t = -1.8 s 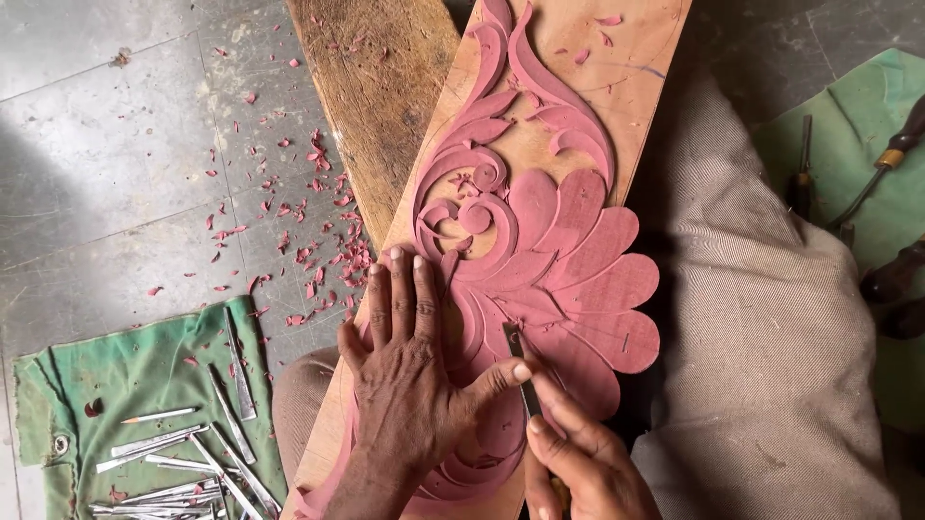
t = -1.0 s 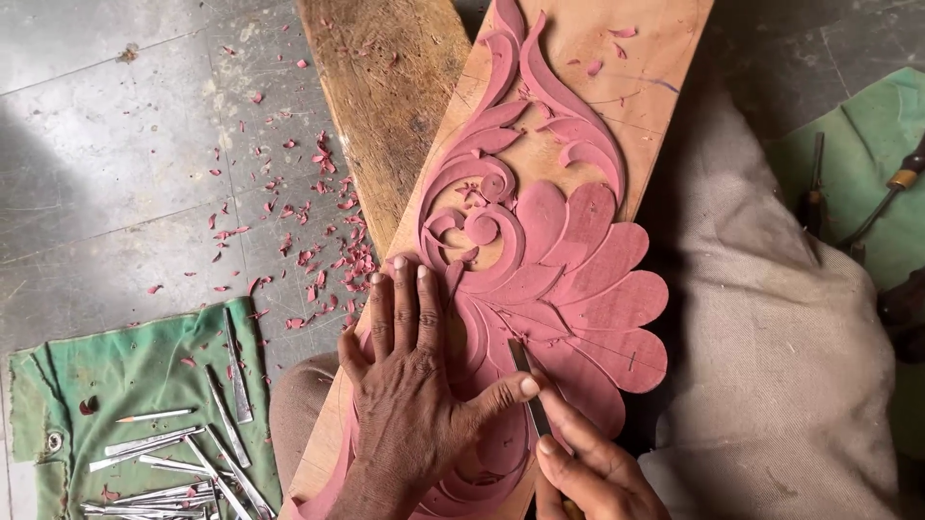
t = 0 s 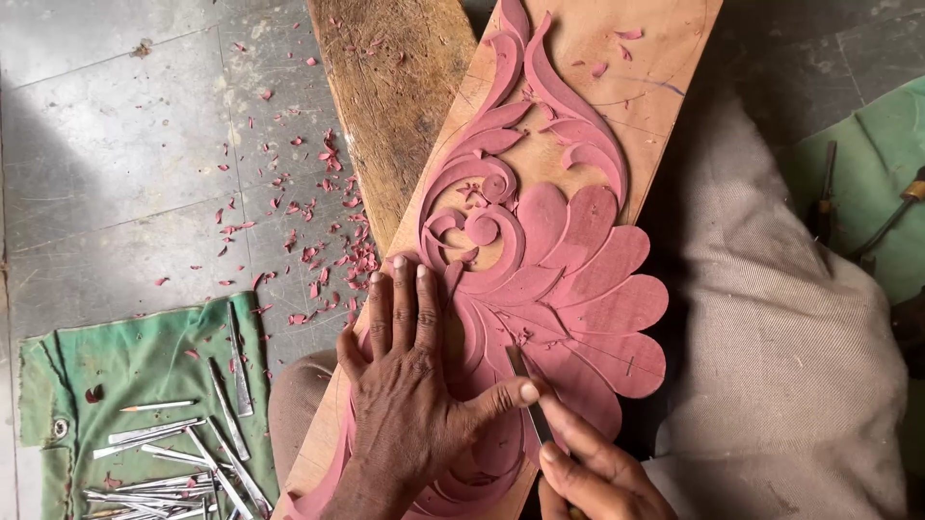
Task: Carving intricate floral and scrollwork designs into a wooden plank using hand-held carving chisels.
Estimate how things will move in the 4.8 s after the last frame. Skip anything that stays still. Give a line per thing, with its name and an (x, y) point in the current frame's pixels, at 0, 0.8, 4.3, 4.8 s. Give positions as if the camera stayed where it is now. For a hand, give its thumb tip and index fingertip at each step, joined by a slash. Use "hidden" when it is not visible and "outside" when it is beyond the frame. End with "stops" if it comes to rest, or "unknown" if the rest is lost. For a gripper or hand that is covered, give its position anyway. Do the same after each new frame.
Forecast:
steel carving chisel with dark handle: (542, 429) (550, 426) (539, 410) (818, 375)
left hand: (539, 395)/(414, 269) (537, 389)/(412, 270) (518, 370)/(404, 271) (346, 328)/(317, 287)

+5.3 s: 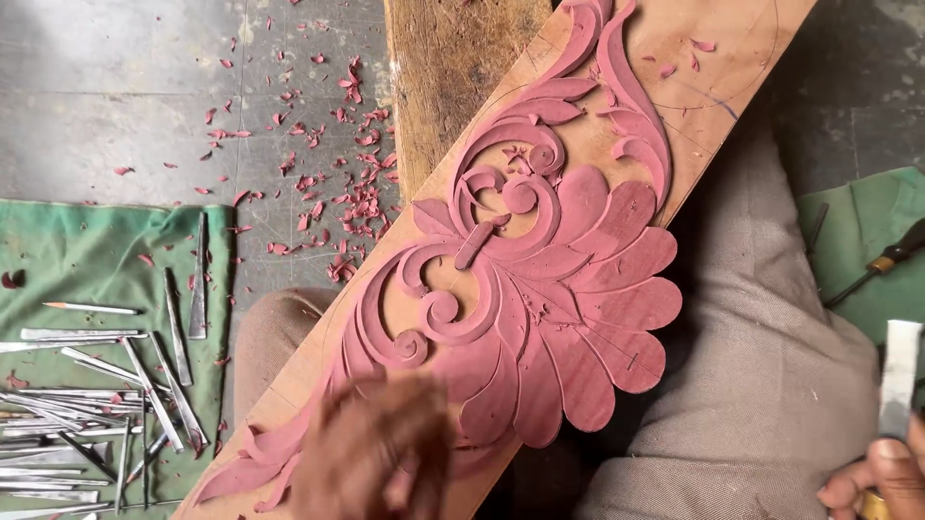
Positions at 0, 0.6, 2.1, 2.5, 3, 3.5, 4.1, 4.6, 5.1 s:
wooden plank with pink floral carving: (491, 260) (468, 225) (492, 199) (507, 222) (518, 222) (524, 214) (527, 212) (527, 216) (533, 205)
steel carving chisel with dark handle: (893, 419) outside hidden (473, 202) (491, 215) (486, 209) (475, 205) (463, 199) (420, 171)
left hand: (435, 441)/(435, 409) (265, 497)/(139, 474) (358, 250)/(206, 191) (426, 292)/(231, 241) (399, 260)/(235, 243) (387, 251)/(244, 239) (375, 248)/(238, 240) (367, 242)/(238, 241) (355, 220)/(241, 238)
right hand: (881, 437)/(875, 416) outside (890, 108)/(875, 70) (548, 232)/(458, 198) (543, 240)/(456, 219) (541, 225)/(460, 218) (525, 230)/(449, 214) (512, 233)/(435, 211) (444, 182)/(402, 182)

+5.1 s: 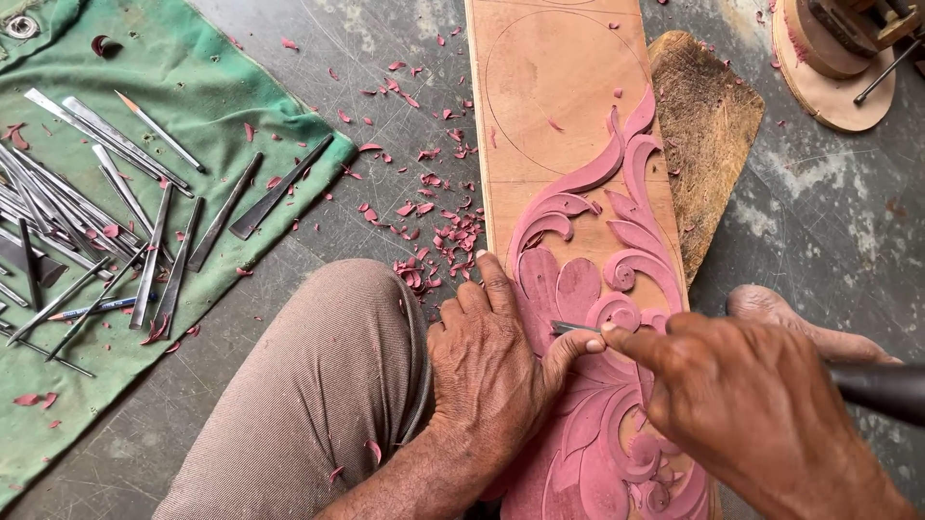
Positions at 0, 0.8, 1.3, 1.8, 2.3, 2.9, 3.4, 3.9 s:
wooden plank with pink floral carving: (622, 393) (630, 416) (630, 416) (630, 416) (630, 416) (611, 421) (634, 376) (605, 369)
steel carving chisel with dark handle: (650, 347) (739, 515) outside outside outside outside (777, 440) outside
left hand: (605, 344)/(478, 256) (557, 306)/(483, 178) (483, 353)/(434, 274) (432, 481)/(439, 441) (354, 473)/(360, 462) (560, 247)/(554, 197) (616, 185)/(561, 149) (447, 318)/(395, 258)
right hand: (668, 372)/(621, 335) outside unknown

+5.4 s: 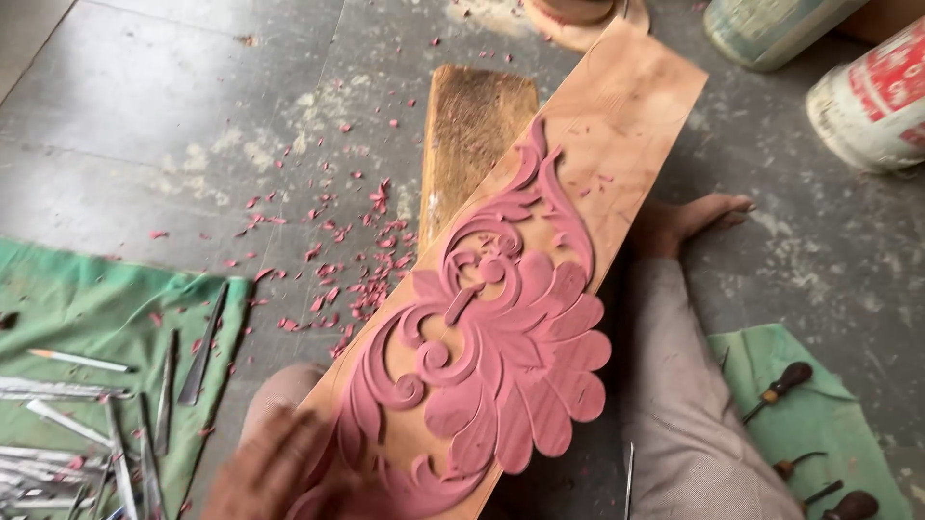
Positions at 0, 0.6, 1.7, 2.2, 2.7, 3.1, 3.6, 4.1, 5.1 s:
wooden plank with pink floral carving: (476, 315) (460, 311) (489, 298) (473, 298) (472, 299) (470, 298) (470, 298) (475, 298) (470, 292)
steel carving chisel with dark handle: (629, 485) (680, 500) (594, 494) (486, 463) (486, 461) (498, 447) (497, 460) (477, 432) (482, 445)
left hand: (343, 475)/(317, 419) (451, 481)/(447, 471) (413, 438)/(350, 329) (470, 444)/(339, 324) (463, 430)/(340, 328) (468, 454)/(335, 328) (465, 453)/(338, 328) (458, 416)/(338, 328) (460, 422)/(334, 323)
right hand: (739, 214)/(728, 220) (741, 188)/(731, 200) outside/(587, 486) (505, 495)/(485, 448) (505, 490)/(483, 443) (518, 489)/(502, 436) (527, 505)/(501, 458) (498, 474)/(475, 419) (508, 483)/(484, 429)

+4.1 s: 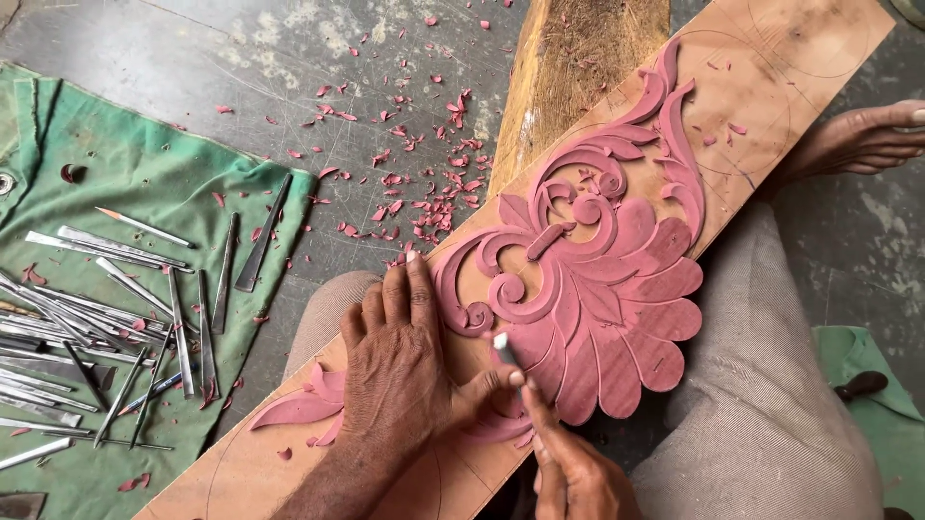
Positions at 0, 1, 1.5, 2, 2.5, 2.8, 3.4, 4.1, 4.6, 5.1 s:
steel carving chisel with dark handle: (529, 391) (529, 404) (525, 412) (524, 404) (526, 411) (525, 411) (525, 403) (532, 413) (536, 416) (528, 380)
left hand: (523, 378)/(407, 259) (525, 384)/(404, 253) (524, 404)/(403, 251) (526, 381)/(404, 249) (527, 387)/(403, 249) (525, 383)/(399, 250) (521, 390)/(397, 247) (520, 392)/(404, 249) (523, 396)/(402, 252) (515, 363)/(403, 249)
right hand: (545, 437)/(528, 378) (550, 446)/(533, 388) (542, 451)/(531, 398) (542, 443)/(525, 386) (545, 449)/(527, 393) (542, 445)/(527, 393) (543, 445)/(528, 395) (547, 453)/(532, 390) (558, 452)/(540, 398) (549, 445)/(529, 368)

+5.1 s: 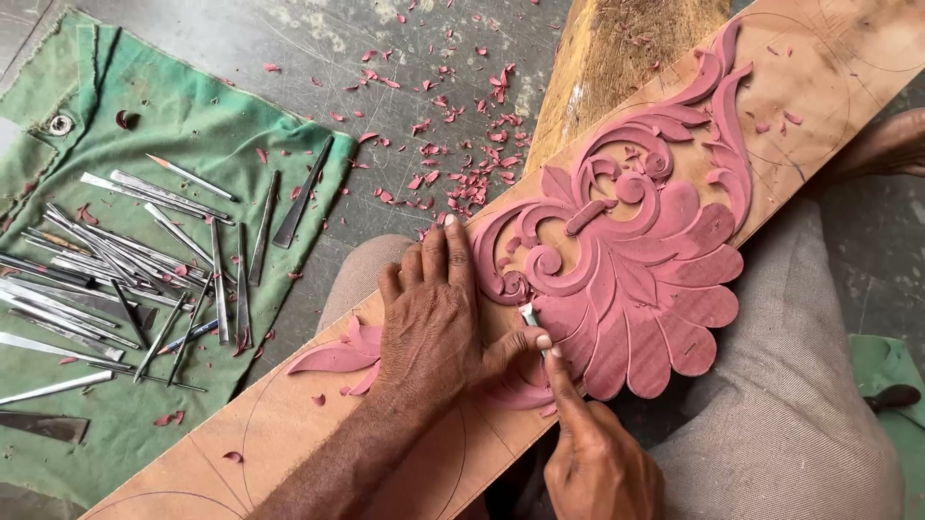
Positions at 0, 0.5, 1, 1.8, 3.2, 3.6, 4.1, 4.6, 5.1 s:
steel carving chisel with dark handle: (555, 367) (571, 400) (574, 403) (554, 380) (560, 392) (563, 382) (565, 377) (625, 374) (568, 401)
left hand: (550, 348)/(444, 225) (555, 399)/(445, 226) (561, 396)/(446, 223) (553, 370)/(442, 222) (551, 365)/(445, 225) (551, 359)/(445, 225) (550, 356)/(444, 225) (551, 399)/(445, 227) (560, 386)/(445, 223)
right hand: (572, 433)/(558, 356) (585, 442)/(568, 390) (597, 443)/(574, 397) (574, 429)/(554, 363) (574, 433)/(564, 371) (579, 433)/(565, 368) (596, 457)/(572, 374) (627, 433)/(622, 372) (582, 439)/(571, 388)

